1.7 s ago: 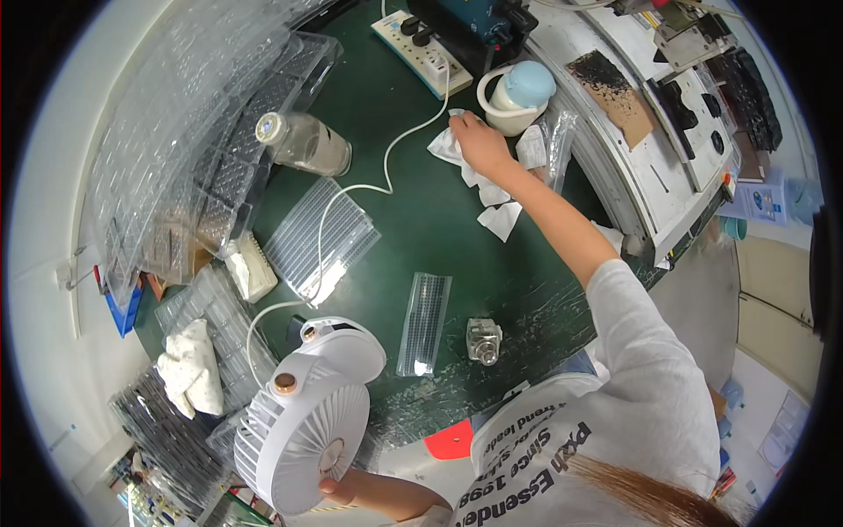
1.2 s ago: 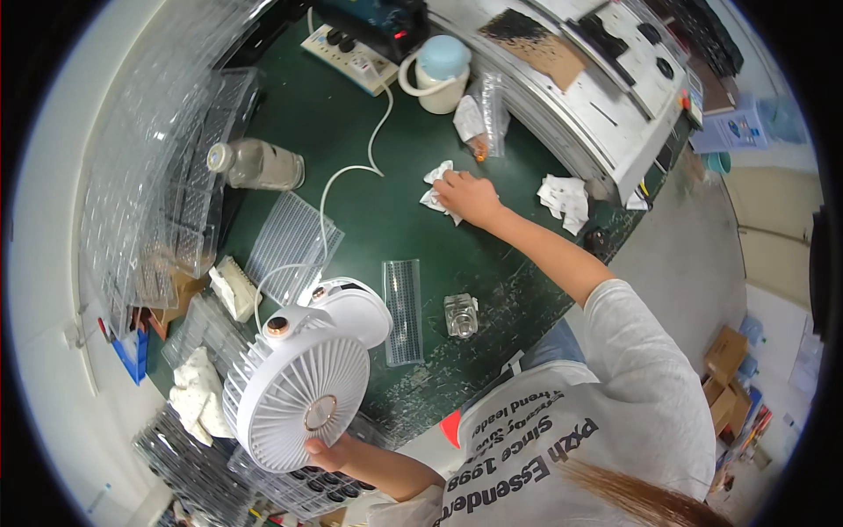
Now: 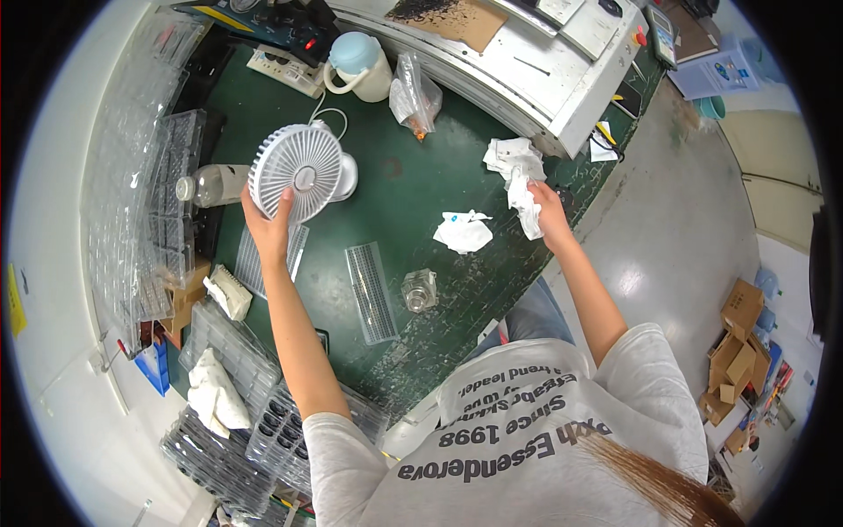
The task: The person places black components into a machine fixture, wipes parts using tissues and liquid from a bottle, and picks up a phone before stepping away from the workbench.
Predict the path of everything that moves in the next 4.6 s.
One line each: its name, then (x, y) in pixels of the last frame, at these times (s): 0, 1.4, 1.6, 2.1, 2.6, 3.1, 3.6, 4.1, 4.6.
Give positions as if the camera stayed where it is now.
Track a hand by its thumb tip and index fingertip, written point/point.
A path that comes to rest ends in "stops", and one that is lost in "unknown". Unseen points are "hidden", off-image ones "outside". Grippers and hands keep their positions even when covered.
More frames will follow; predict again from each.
white desk fan: (302, 173) (311, 139) stops
crumpled white wiping tissue: (524, 202) (513, 202) (463, 171) (419, 169) (444, 171) (447, 174) (427, 193) (602, 272) (449, 224)
white tissue with blue spot: (462, 233) (472, 230) (468, 229) (468, 227) (492, 268) (497, 259) (533, 282) (509, 316) (499, 325)
left hand: (289, 190)/(262, 177) (459, 241)/(450, 215) (477, 252)/(479, 241) (470, 247)/(456, 235) (489, 271)/(474, 258) (495, 259)/(486, 243) (526, 294)/(523, 284) (508, 328)/(502, 320) (499, 337)/(493, 330)
right hand: (528, 182)/(518, 187) (520, 191)/(522, 195) (467, 161)/(471, 153) (403, 160)/(411, 153) (427, 163)/(431, 156) (432, 167)/(436, 161) (419, 199)/(420, 189) (590, 276)/(594, 269) (458, 236)/(460, 228)

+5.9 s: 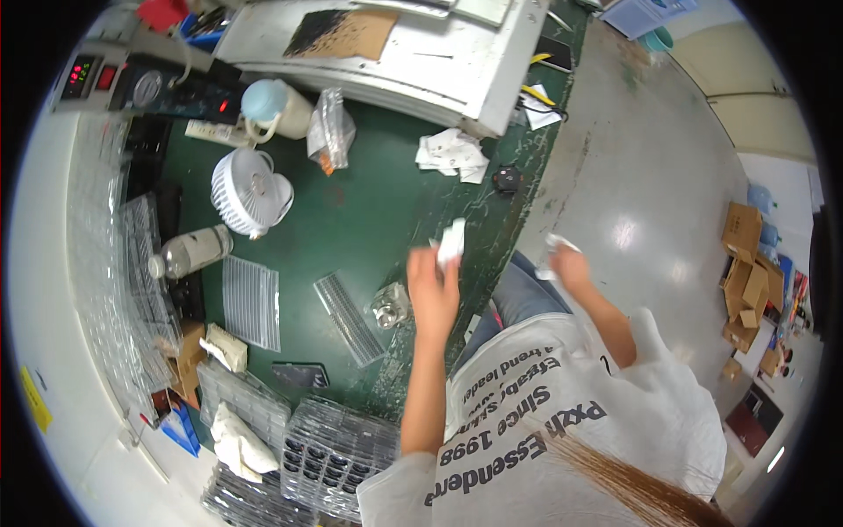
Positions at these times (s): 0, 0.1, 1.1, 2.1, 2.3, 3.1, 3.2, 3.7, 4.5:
crumpled white wiping tissue: (556, 254) (600, 267) (503, 192) (383, 162) (547, 169) (459, 180) (445, 182) (618, 197) (597, 224)
white tissue with blue spot: (450, 242) (462, 192) hidden hidden hidden hidden hidden hidden hidden
stained white tissue: (452, 154) (452, 154) (475, 331) (471, 330) (472, 326) (465, 330) (467, 328) (469, 305) (411, 215)
round black plastic component: (507, 179) (507, 179) (475, 185) (372, 206) stops
left hand: (452, 259)/(442, 250) (451, 207)/(443, 194) (477, 341)/(466, 340) (475, 343)/(463, 341) (475, 337)/(463, 336) (468, 342)/(456, 341) (471, 340)/(459, 338) (470, 321)/(458, 320) (437, 244)/(404, 226)
right hand: (550, 256)/(556, 251) (592, 260)/(597, 260) (489, 165)/(496, 170) (388, 177)/(381, 169) (545, 189)/(543, 180) (510, 187)/(507, 178) (446, 181)/(441, 171) (615, 183)/(617, 185) (609, 215)/(613, 216)

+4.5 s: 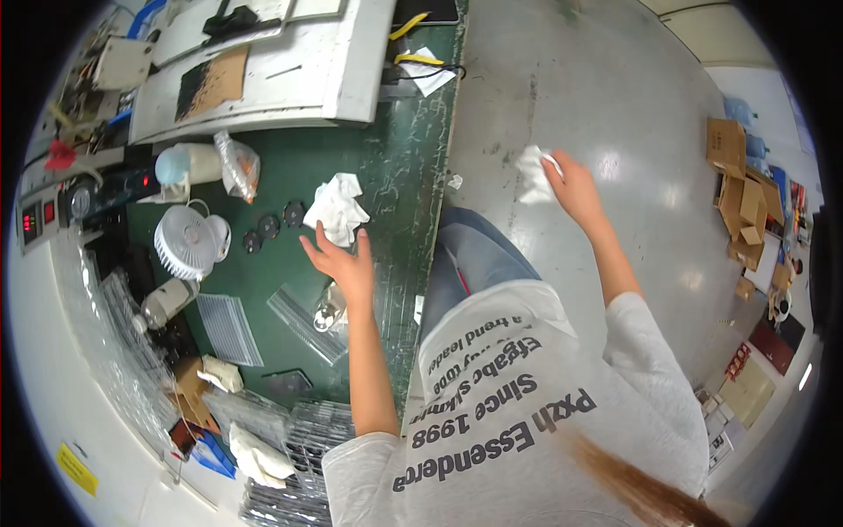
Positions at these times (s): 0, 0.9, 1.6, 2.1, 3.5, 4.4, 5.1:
crumpled white wiping tissue: (535, 175) (576, 211) (517, 168) (444, 162) (363, 171) (371, 158) (371, 158)
small white paper scrap: (456, 180) (456, 180) (486, 184) (489, 229) hidden hidden hidden
left hand: (361, 232)/(325, 223) (471, 196)/(466, 191) (487, 190)/(483, 185) (479, 228)/(472, 223) (377, 228)/(369, 239) (379, 224)/(351, 214) (358, 270)/(363, 256)
right hand: (547, 162)/(554, 162) (579, 199)/(581, 203) (532, 157)/(520, 157) (429, 132)/(427, 141) (355, 113)/(344, 121) (445, 120)/(433, 129) (410, 188)/(402, 176)

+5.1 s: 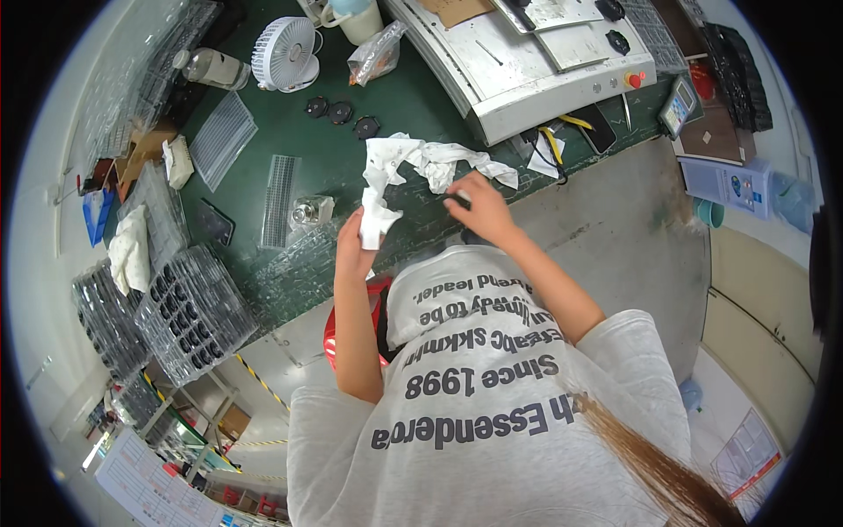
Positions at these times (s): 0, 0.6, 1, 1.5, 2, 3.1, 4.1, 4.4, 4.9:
crumpled white wiping tissue: (458, 163) (458, 163) (462, 160) (481, 170) (481, 170) (440, 127) (409, 156) (411, 154) (432, 101)
stained white tissue: (389, 158) (389, 158) (389, 158) (389, 158) (387, 143) (390, 159) (401, 169) (404, 166) (433, 121)
left hand: (359, 210)/(372, 205) (386, 218)/(394, 216) (377, 228)/(380, 227) (390, 227)/(394, 236) (386, 149)/(372, 145) (389, 201)/(385, 196) (379, 150)/(371, 141) (413, 161)/(390, 133) (424, 110)/(419, 93)
right hand: (452, 203)/(455, 190) (422, 197)/(420, 173) (485, 157)/(487, 145) (430, 144)/(422, 125) (401, 131)/(398, 121) (456, 130)/(458, 125) (458, 238)/(460, 218) (480, 238)/(480, 221) (498, 235)/(495, 218)

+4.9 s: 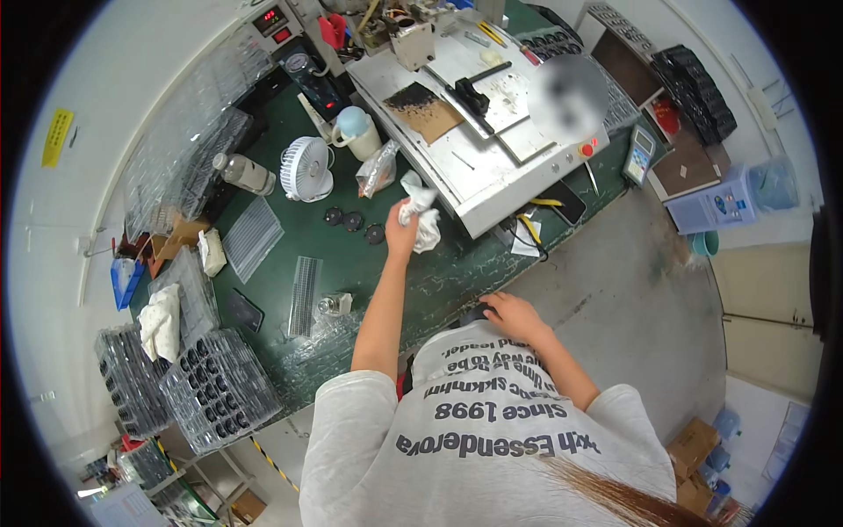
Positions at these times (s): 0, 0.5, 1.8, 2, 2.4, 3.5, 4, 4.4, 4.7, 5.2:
round black plastic component: (375, 233) (375, 233) (355, 223) (355, 223) (355, 221) hidden (339, 214) (341, 214) (342, 214) (434, 273)
left hand: (415, 217)/(409, 202) (430, 228)/(410, 206) (430, 427)/(431, 424) (434, 423)/(433, 421) (427, 419)/(427, 416) (425, 415)/(426, 414) (425, 417)/(428, 416) (422, 418)/(426, 416) (414, 416)/(417, 414) (356, 393)/(355, 388)
right hand: (488, 313)/(485, 300) (497, 318)/(493, 304) (372, 231)/(357, 227) (358, 223)/(348, 225) (364, 206)/(340, 213) (362, 224)/(349, 232) (348, 225)/(343, 209) (332, 221)/(338, 197) (345, 222)/(344, 198) (441, 282)/(442, 254)

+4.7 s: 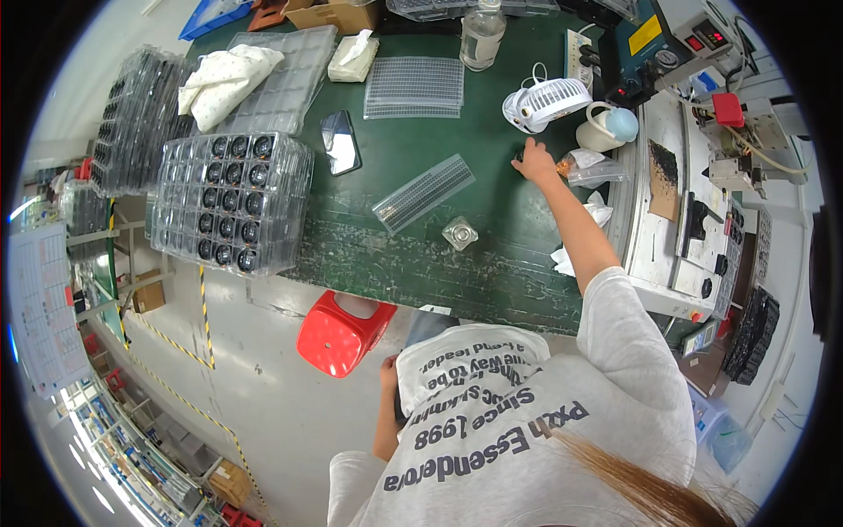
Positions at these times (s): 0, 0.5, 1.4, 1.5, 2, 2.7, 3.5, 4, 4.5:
round black plastic component: (520, 158) (545, 282) (565, 281) stops
dark smartphone: (341, 142) (341, 142) (334, 143) (345, 142) (351, 168) stops
left hand: (397, 357)/(398, 356) (378, 306)/(381, 301) (346, 133)/(307, 137) (357, 140)/(318, 138) (359, 194)/(323, 187) (375, 267)/(357, 252) (387, 287)/(374, 264) (383, 275)/(368, 258) (417, 315)/(421, 302)
right hand: (511, 164)/(530, 146) (537, 289)/(556, 269) (551, 289)/(573, 281) (556, 293)/(577, 284) (560, 287)/(581, 273) (559, 312)/(571, 301) (705, 418)/(717, 394) unknown

